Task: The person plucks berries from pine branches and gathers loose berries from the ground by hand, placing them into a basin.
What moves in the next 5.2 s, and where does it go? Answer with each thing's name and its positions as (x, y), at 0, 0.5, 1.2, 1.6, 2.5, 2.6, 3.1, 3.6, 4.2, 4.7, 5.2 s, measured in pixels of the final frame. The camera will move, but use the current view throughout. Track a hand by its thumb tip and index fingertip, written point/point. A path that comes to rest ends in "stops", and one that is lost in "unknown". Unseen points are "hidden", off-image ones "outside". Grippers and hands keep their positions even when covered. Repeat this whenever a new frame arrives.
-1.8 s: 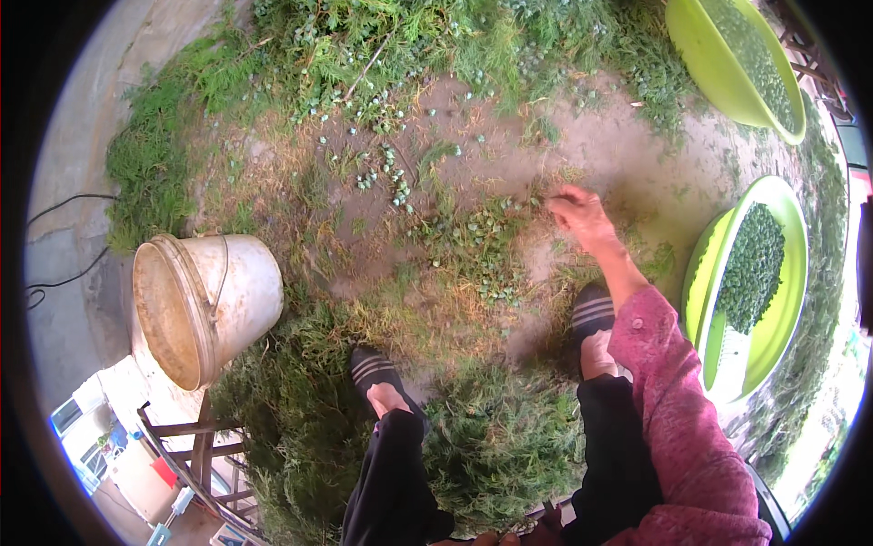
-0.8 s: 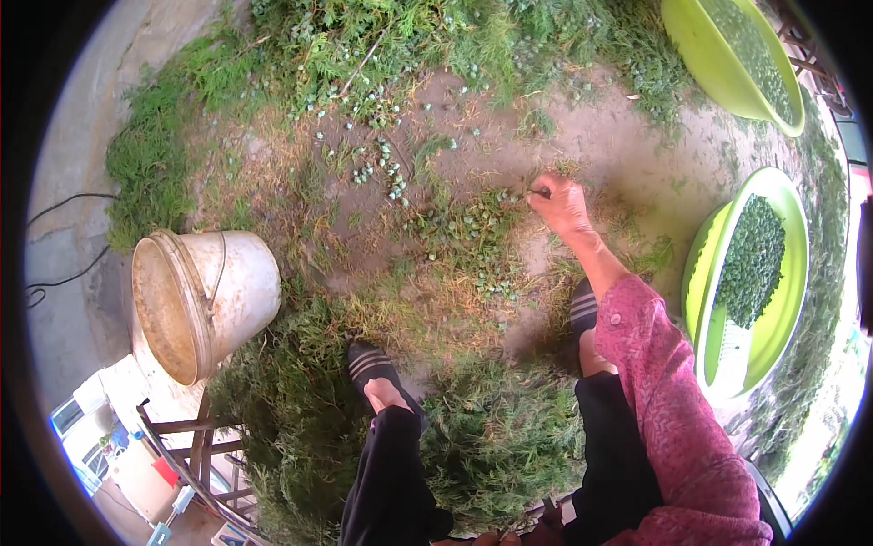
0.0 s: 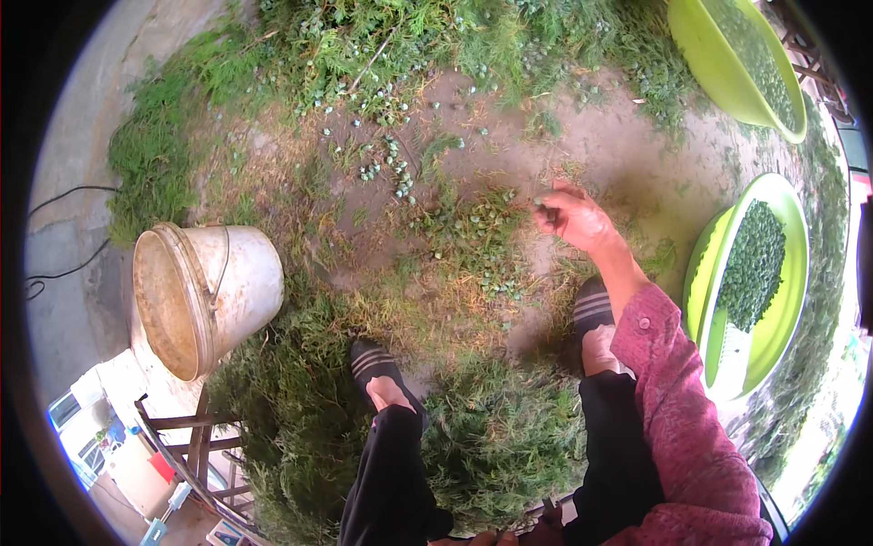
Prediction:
handful of green berries: (550, 214) (459, 431) (488, 496) (506, 489) (453, 515) (442, 519) (473, 505) hidden hidden hidden hidden
left hand: outside/(508, 540) (464, 540)/(441, 504) (473, 540)/(475, 522) (492, 529)/(484, 504) (485, 524)/(481, 517) (487, 522)/(485, 515) (471, 529)/(463, 522) (495, 541)/(490, 535) outside/(504, 519) outside/(496, 532) outside/(511, 531)
right hand: (542, 196)/(542, 198) (453, 397)/(437, 434) (497, 520)/(481, 514) (527, 528)/(483, 513) (462, 513)/outside (463, 509)/outside (487, 536)/(432, 510) (714, 296)/(708, 278) (483, 284)/(482, 271) (511, 274)/(506, 258) (566, 222)/(573, 201)

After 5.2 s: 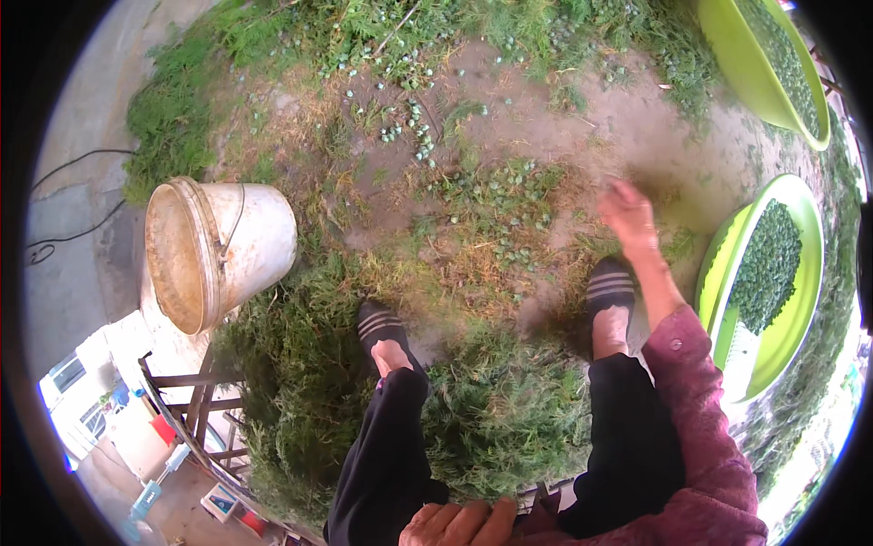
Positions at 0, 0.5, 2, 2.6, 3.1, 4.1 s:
handful of green berries: hidden hidden (595, 198) (596, 212) (607, 210) (652, 186)
left hand: (499, 535)/(505, 508) (498, 535)/(509, 508) (504, 536)/(514, 508) (510, 538)/(519, 505) stops
right hand: (589, 197)/(597, 177) (602, 189)/(608, 161) (589, 200)/(595, 191) (595, 200)/(594, 197) (601, 195)/(601, 191) (659, 173)/(654, 175)

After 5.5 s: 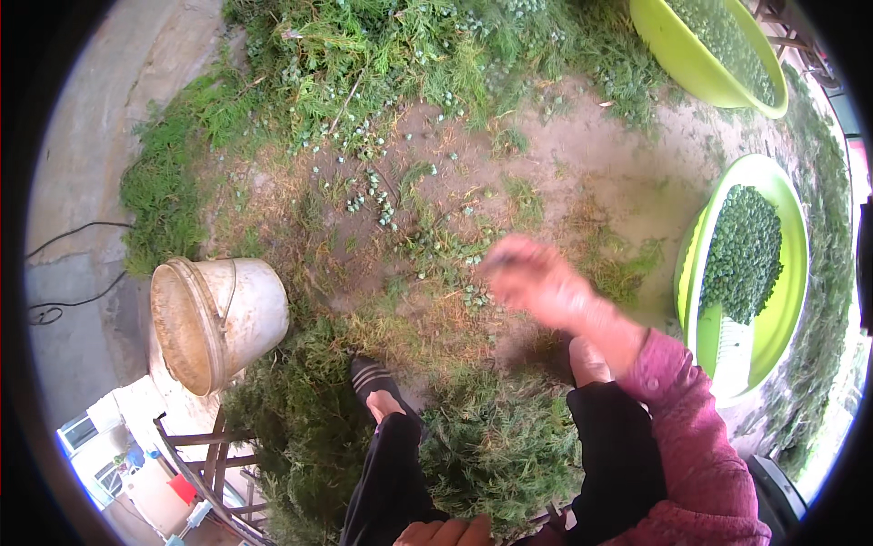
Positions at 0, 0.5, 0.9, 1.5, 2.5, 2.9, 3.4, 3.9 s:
handful of green berries: (505, 263) (592, 190) (555, 223) (551, 217) (519, 190) (509, 208) (528, 201) hidden
left hand: (488, 543)/(487, 524) outside/(485, 505) outside/(481, 506) outside/(471, 515) outside/(470, 512) outside/(465, 513) outside/(469, 518) outside/(484, 514)
right hand: (512, 270)/(512, 258) (583, 189)/(588, 186) (547, 205)/(548, 209) (543, 212)/(543, 212) (503, 198)/(508, 198) (491, 198)/(493, 198) (522, 206)/(521, 202) (628, 242)/(637, 211)

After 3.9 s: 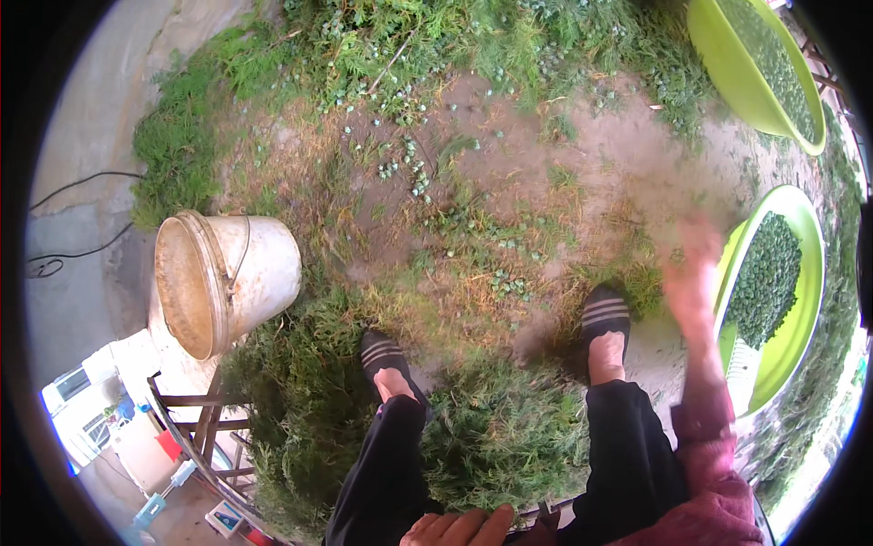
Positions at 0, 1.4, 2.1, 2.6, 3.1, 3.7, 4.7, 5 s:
handful of green berries: hidden (539, 214) (558, 237) (556, 246) (547, 251) hidden hidden hidden
left hand: outside/(504, 515) outside/(496, 522) outside/(498, 521) outside/(501, 523) outside/(500, 524) (505, 545)/(512, 515) (509, 543)/(522, 502) (517, 542)/(525, 502)
right hand: (663, 248)/(676, 220) (531, 219)/(533, 210) (542, 238)/(546, 238) (548, 250)/(549, 246) (539, 259)/(544, 249) (669, 171)/(673, 163) (720, 222)/(730, 188) (689, 171)/(688, 156)

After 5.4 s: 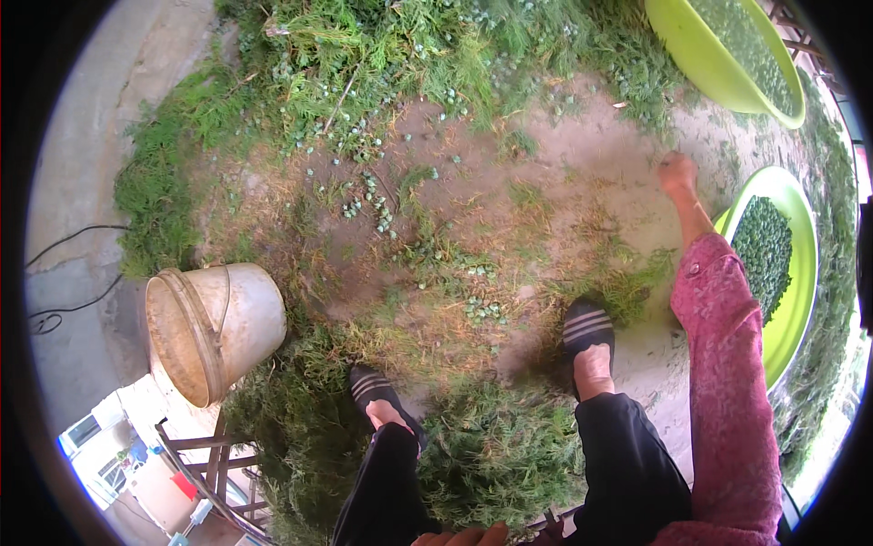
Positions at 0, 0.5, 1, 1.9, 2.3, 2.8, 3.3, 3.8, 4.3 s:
handful of green berries: hidden (549, 186) (477, 158) (509, 225) hidden hidden hidden hidden hidden
left hand: outside/(499, 531) outside/(487, 532) outside/(462, 533) outside/(466, 539) outside outside outside outside outside
right hand: (664, 165)/(667, 159) (538, 164)/(539, 166) (466, 165)/(472, 155) (502, 213)/(507, 210) (687, 214)/(691, 201) (525, 313)/(519, 268) (534, 292)/(532, 243) (511, 303)/(512, 299) (556, 268)/(558, 263)

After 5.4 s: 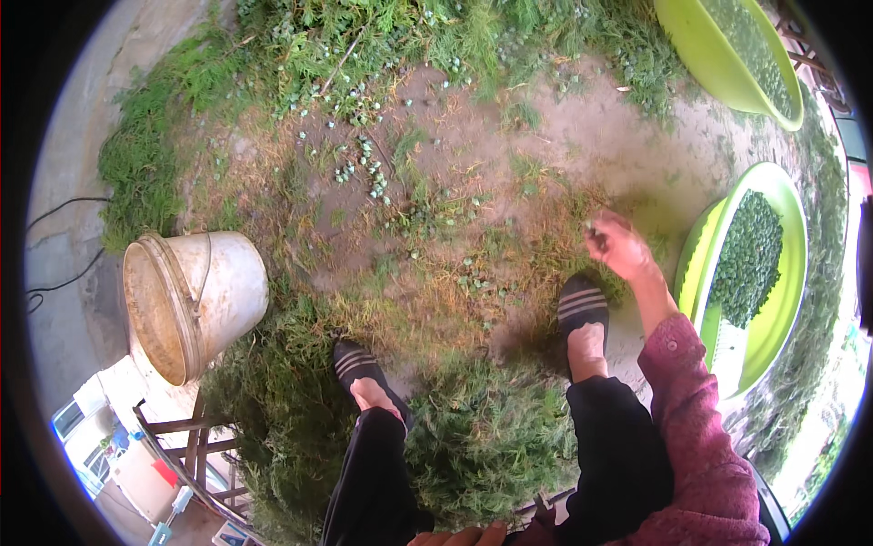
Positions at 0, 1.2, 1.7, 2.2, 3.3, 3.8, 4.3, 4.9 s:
handful of green berries: (597, 239) (565, 190) (559, 204) (556, 222) hidden hidden hidden hidden
left hand: outside/(500, 528) outside/(496, 533) outside/(493, 533) outside/(491, 531) outside/(485, 545) outside/(505, 539) outside/(507, 541) outside/(537, 539)
right hand: (593, 220)/(586, 222) (556, 190)/(558, 173) (553, 184)/(554, 187) (551, 200)/(543, 199) (479, 533)/(471, 538) (520, 293)/(517, 285) (524, 287)/(526, 290) (508, 291)/(512, 283)

